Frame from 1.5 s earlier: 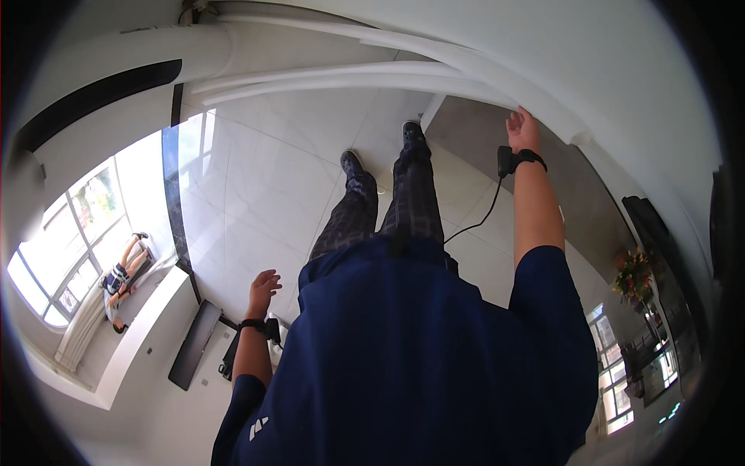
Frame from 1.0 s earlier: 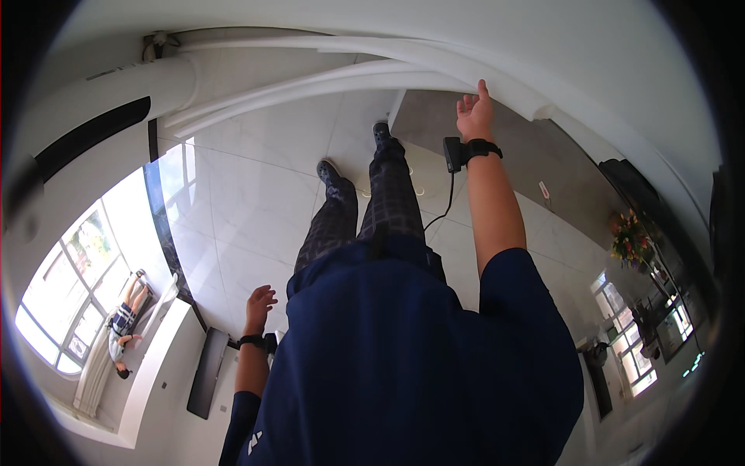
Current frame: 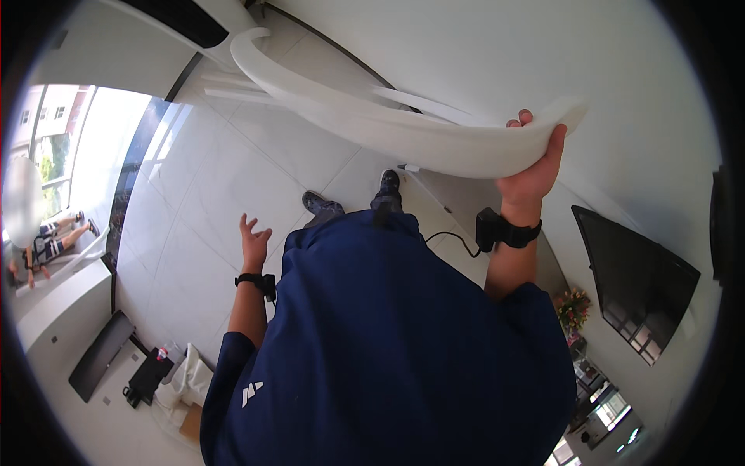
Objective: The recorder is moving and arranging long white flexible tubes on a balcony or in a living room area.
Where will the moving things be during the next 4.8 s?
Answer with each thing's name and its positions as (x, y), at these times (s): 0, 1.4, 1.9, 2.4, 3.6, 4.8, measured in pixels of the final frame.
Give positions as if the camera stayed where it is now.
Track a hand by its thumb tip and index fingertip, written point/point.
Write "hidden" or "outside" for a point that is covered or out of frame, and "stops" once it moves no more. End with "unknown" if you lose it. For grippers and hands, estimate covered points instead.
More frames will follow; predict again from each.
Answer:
long white foam tube: (390, 130) (45, 153) (37, 192) (40, 188) (27, 222) (25, 271)
left hand: (268, 232)/(244, 217) (96, 226)/(87, 221) (84, 226)/(77, 224) (73, 226)/(71, 222) (50, 242)/(49, 239) (68, 269)/(70, 269)
right hand: (562, 132)/(536, 115) (32, 173)/(28, 165) unknown

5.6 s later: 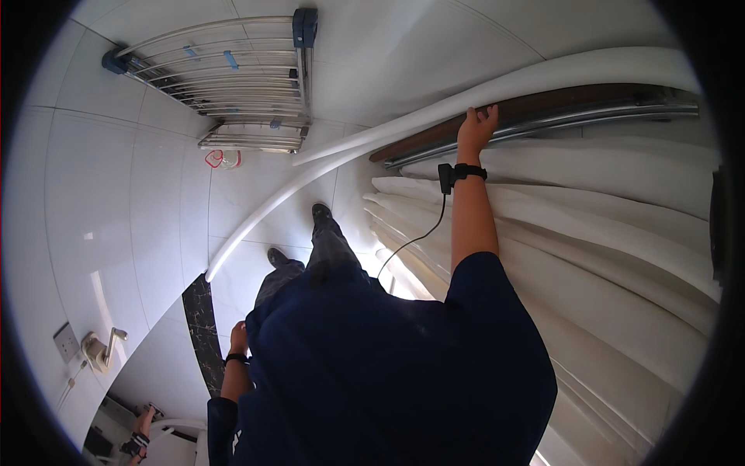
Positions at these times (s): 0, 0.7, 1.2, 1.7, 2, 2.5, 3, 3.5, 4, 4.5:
long white foam tube: (477, 98) (423, 121) hidden hidden hidden hidden hidden hidden hidden hidden
left hand: (247, 324)/(247, 321) (258, 351)/(258, 345) (240, 377)/(237, 372) (226, 402)/(227, 398) (235, 395)/(237, 391) (180, 408)/(180, 405) (172, 409)/(173, 407) (159, 408)/(159, 407) (156, 429)/(157, 428) (152, 434)/(154, 432)
right hand: (470, 109)/(493, 106) (360, 258)/(360, 258) (217, 268)/(222, 261) (200, 296)/(202, 290) (155, 316)/(161, 312) (135, 345)/(138, 345) (130, 330)/(132, 327) (97, 385)/(98, 382) (96, 372)/(97, 368) (103, 383)/(104, 380)

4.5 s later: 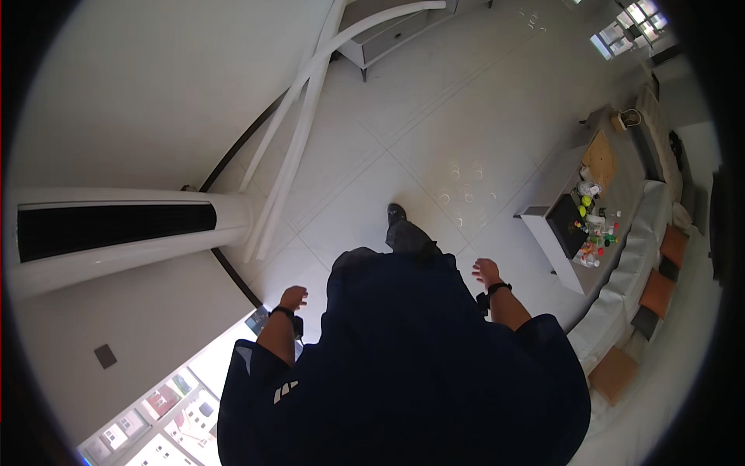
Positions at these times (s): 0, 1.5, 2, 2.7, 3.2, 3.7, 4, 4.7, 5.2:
long white foam tube: (318, 57) (318, 57) (343, 58) (315, 40) (284, 92) (264, 109) (263, 110) (190, 261) (218, 332)
left hand: (306, 291)/(307, 288) (268, 187)/(271, 191) (277, 137)/(279, 145) (283, 142)/(282, 145) (282, 159)/(260, 182) (279, 162)/(259, 181) (277, 158)/(259, 171) (226, 314)/(215, 331) (259, 371)/(257, 392)
right hand: (476, 262)/(475, 261) (380, 47)/(388, 49) (376, 26)/(382, 33) outside/(340, 1) (206, 28)/(196, 46) (150, 88)/(157, 96) (149, 102)/(153, 118) (175, 343)/(148, 344) (207, 415)/(204, 420)

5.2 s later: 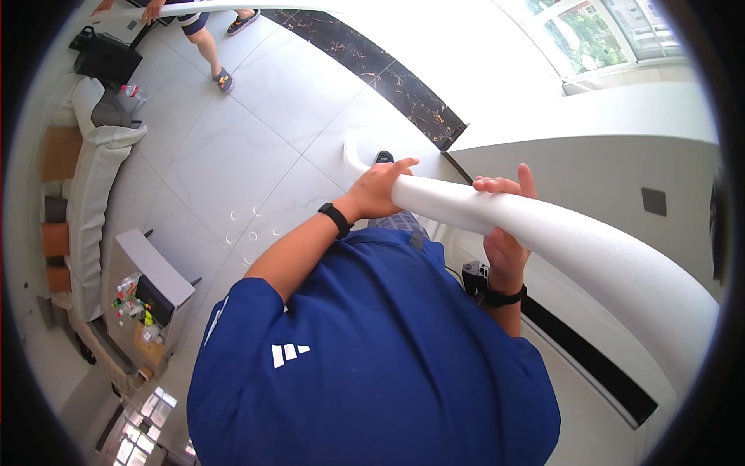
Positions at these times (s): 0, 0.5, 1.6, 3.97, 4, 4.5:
long white foam tube: (477, 210) (462, 30) outside hidden hidden hidden
left hand: (409, 201)/(417, 161) (370, 54)/(358, 11) outside outside outside outside
right hand: (498, 227)/(522, 159) outside unknown

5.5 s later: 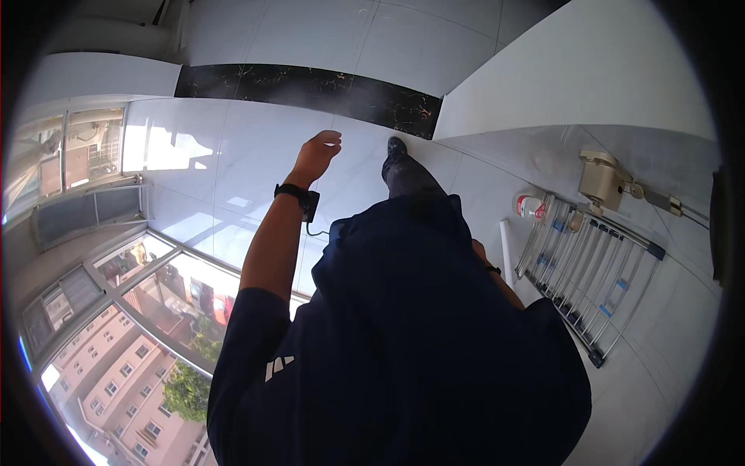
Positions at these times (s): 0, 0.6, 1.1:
left hand: (335, 149)/(337, 141) (307, 195)/(311, 198) outside
right hand: (462, 242)/(461, 243) (428, 81)/(428, 89) (391, 38)/(397, 44)

